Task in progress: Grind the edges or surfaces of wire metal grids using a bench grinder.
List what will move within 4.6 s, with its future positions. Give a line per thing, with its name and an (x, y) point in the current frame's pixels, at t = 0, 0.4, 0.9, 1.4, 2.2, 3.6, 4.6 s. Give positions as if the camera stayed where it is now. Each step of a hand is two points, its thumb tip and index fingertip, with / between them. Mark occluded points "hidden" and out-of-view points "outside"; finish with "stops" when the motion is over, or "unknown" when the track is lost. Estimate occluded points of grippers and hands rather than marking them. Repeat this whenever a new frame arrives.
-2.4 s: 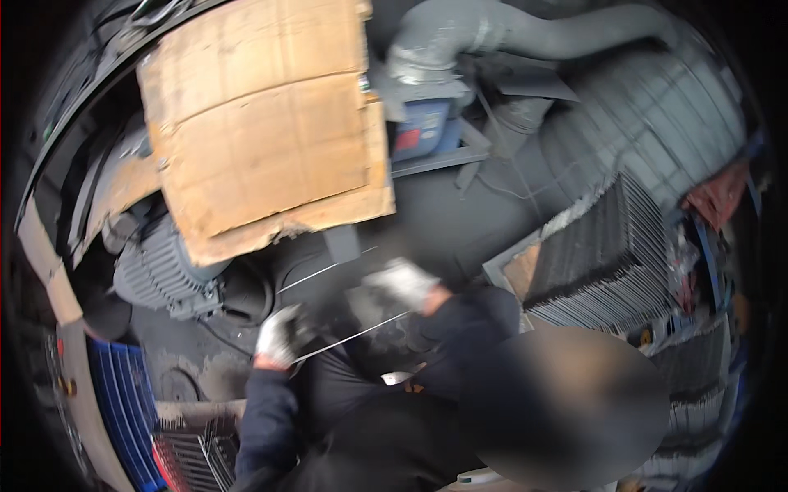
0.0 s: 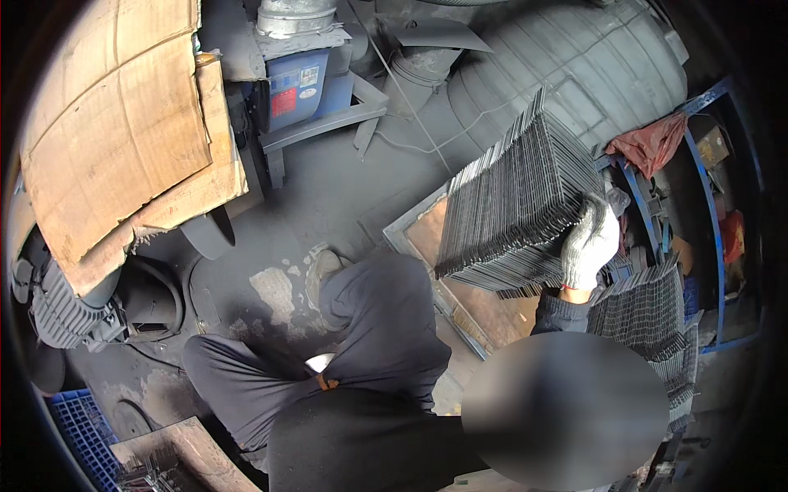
wire metal grid: hidden outside (190, 398) (268, 295) (278, 274) (226, 310) (294, 297)
right hand: (589, 205)/(589, 194) (595, 260)/(622, 240) (211, 389)/(202, 368) (297, 260)/(293, 252) (304, 235)/(302, 227) (265, 276)/(260, 278) (355, 286)/(348, 268)

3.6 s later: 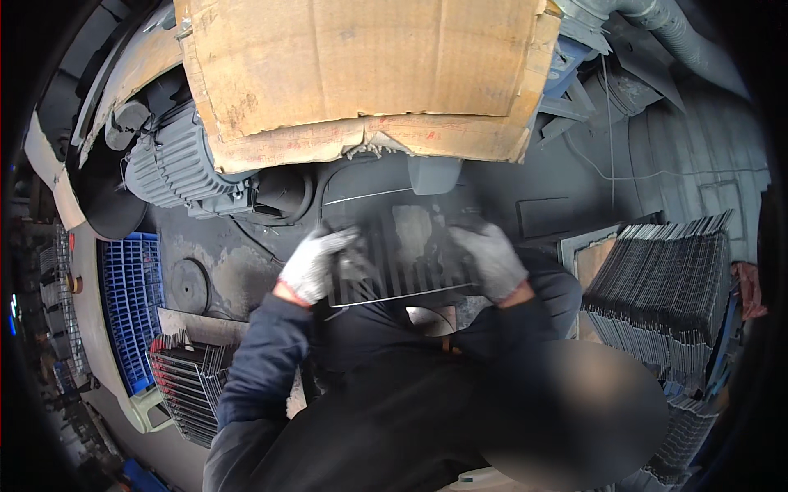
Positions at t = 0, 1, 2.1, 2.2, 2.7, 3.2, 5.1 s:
wire metal grid: (396, 246) (486, 274) (422, 298) (424, 302) (432, 260) (448, 253) (440, 240)
left hand: (354, 232)/(359, 226) (432, 268)/(431, 254) (401, 311)/(404, 307) (410, 311)/(396, 301) (373, 290)/(363, 282) (408, 247)/(396, 244) (400, 217)/(400, 218)
right hand: (456, 234)/(446, 231) (538, 290)/(542, 272) (459, 310)/(456, 294) (466, 308)/(460, 295) (479, 298)/(489, 261) (496, 235)/(499, 221) (501, 231)/(501, 215)

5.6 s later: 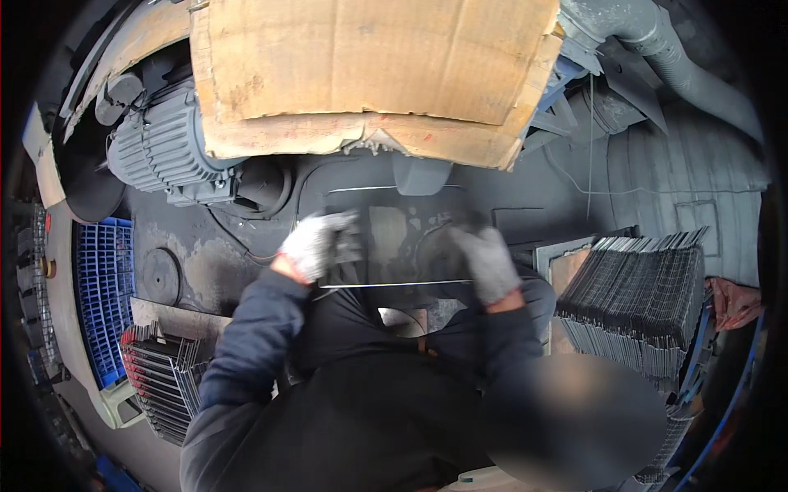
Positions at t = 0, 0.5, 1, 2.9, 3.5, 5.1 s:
wire metal grid: (396, 237) (325, 253) (342, 308) (402, 210) (528, 321) hidden
left hand: (355, 215)/(357, 224) (275, 245)/(281, 246) (281, 306)/(283, 295) (334, 199)/(348, 202) (401, 307)/(404, 286) (132, 375)/(134, 371)
right hand: (457, 236)/(452, 228) (391, 240)/(384, 222) (412, 289)/(405, 263) (462, 226)/(451, 214) (596, 350)/(600, 333) (629, 348)/(658, 340)

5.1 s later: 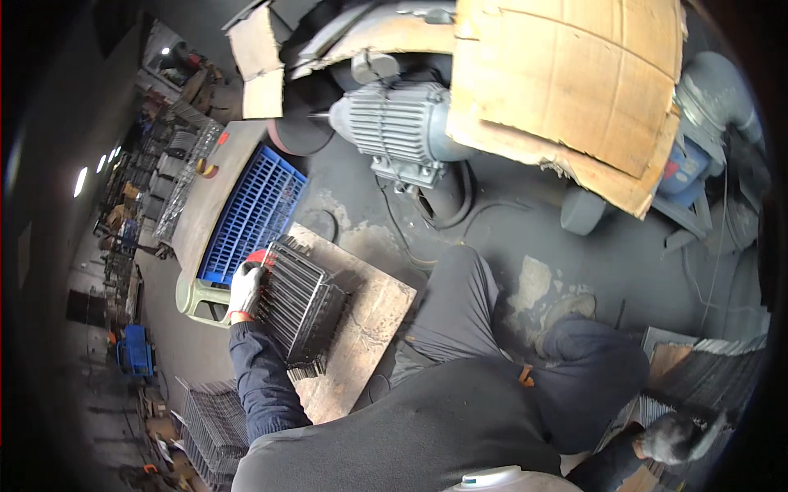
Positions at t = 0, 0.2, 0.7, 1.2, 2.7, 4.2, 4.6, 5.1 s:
wire metal grid: (284, 295) (277, 280) (418, 285) (568, 273) (533, 269) (600, 296) (482, 252) (502, 269)
left hand: (258, 268)/(260, 268) (247, 266)/(246, 266) (403, 286)/(408, 261) (536, 255)/(533, 242) (507, 244)/(505, 242) (577, 262)/(582, 265) (438, 226)/(444, 222) (455, 259)/(456, 248)
right hand: (693, 411)/(717, 410) (643, 385)/(687, 358) (465, 294)/(481, 253) (603, 278)/(606, 271) (575, 276)/(574, 275) (643, 310)/(644, 297) (524, 256)/(528, 244) (560, 277)/(566, 259)

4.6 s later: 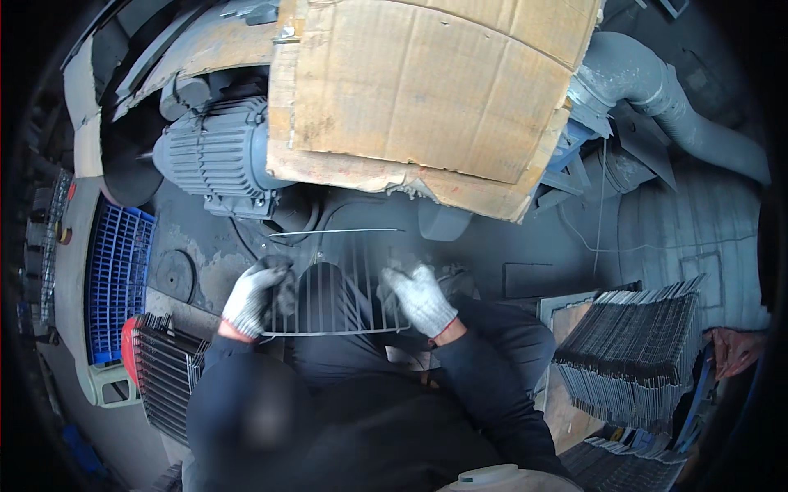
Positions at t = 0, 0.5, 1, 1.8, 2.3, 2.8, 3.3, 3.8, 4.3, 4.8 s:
wire metal grid: (336, 283) (361, 307) (364, 318) (408, 332) (419, 342) (451, 301) (414, 297) (460, 285) (444, 288) (415, 282)
left hand: (281, 271)/(287, 263) (308, 312)/(305, 298) (313, 322)/(306, 307) (344, 330)/(336, 318) (395, 349)/(400, 338) (383, 344)/(357, 298) (364, 303)/(357, 306) (425, 268)/(422, 264) (411, 271)/(404, 268) (381, 260)/(382, 259)
right hand: (384, 273)/(385, 257) (429, 297)/(431, 276) (421, 321)/(424, 307) (457, 324)/(522, 301) (425, 353)/(435, 333) (510, 331)/(503, 317) (468, 320)/(504, 300) (502, 279)/(507, 269) (489, 280)/(490, 271) (469, 282)/(466, 271)

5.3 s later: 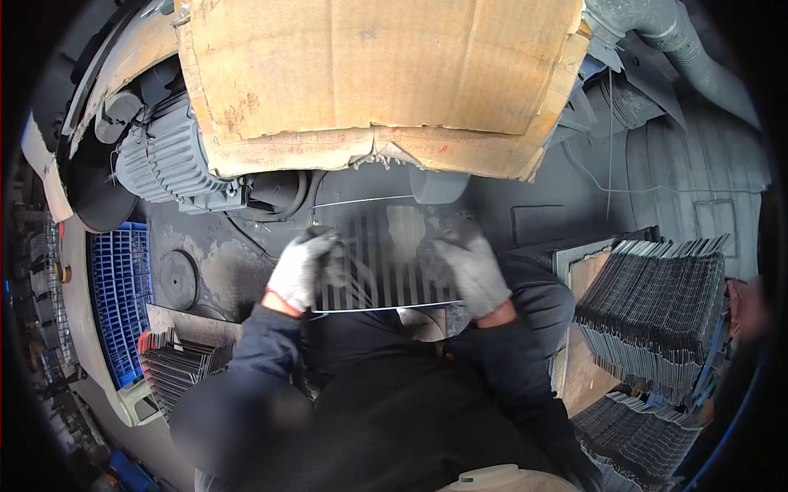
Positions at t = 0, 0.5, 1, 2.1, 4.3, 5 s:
wire metal grid: (384, 255) (343, 255) (368, 296) (403, 243) hidden hidden
left hand: (330, 236)/(336, 235) (280, 250)/(287, 247) (317, 309)/(305, 307) (349, 227)/(356, 232) unknown
right hand: (439, 243)/(434, 234) (393, 240)/(387, 238) (435, 291)/(431, 269) (466, 216)/(455, 221) (623, 402)/(659, 374) (474, 248)/(474, 240)

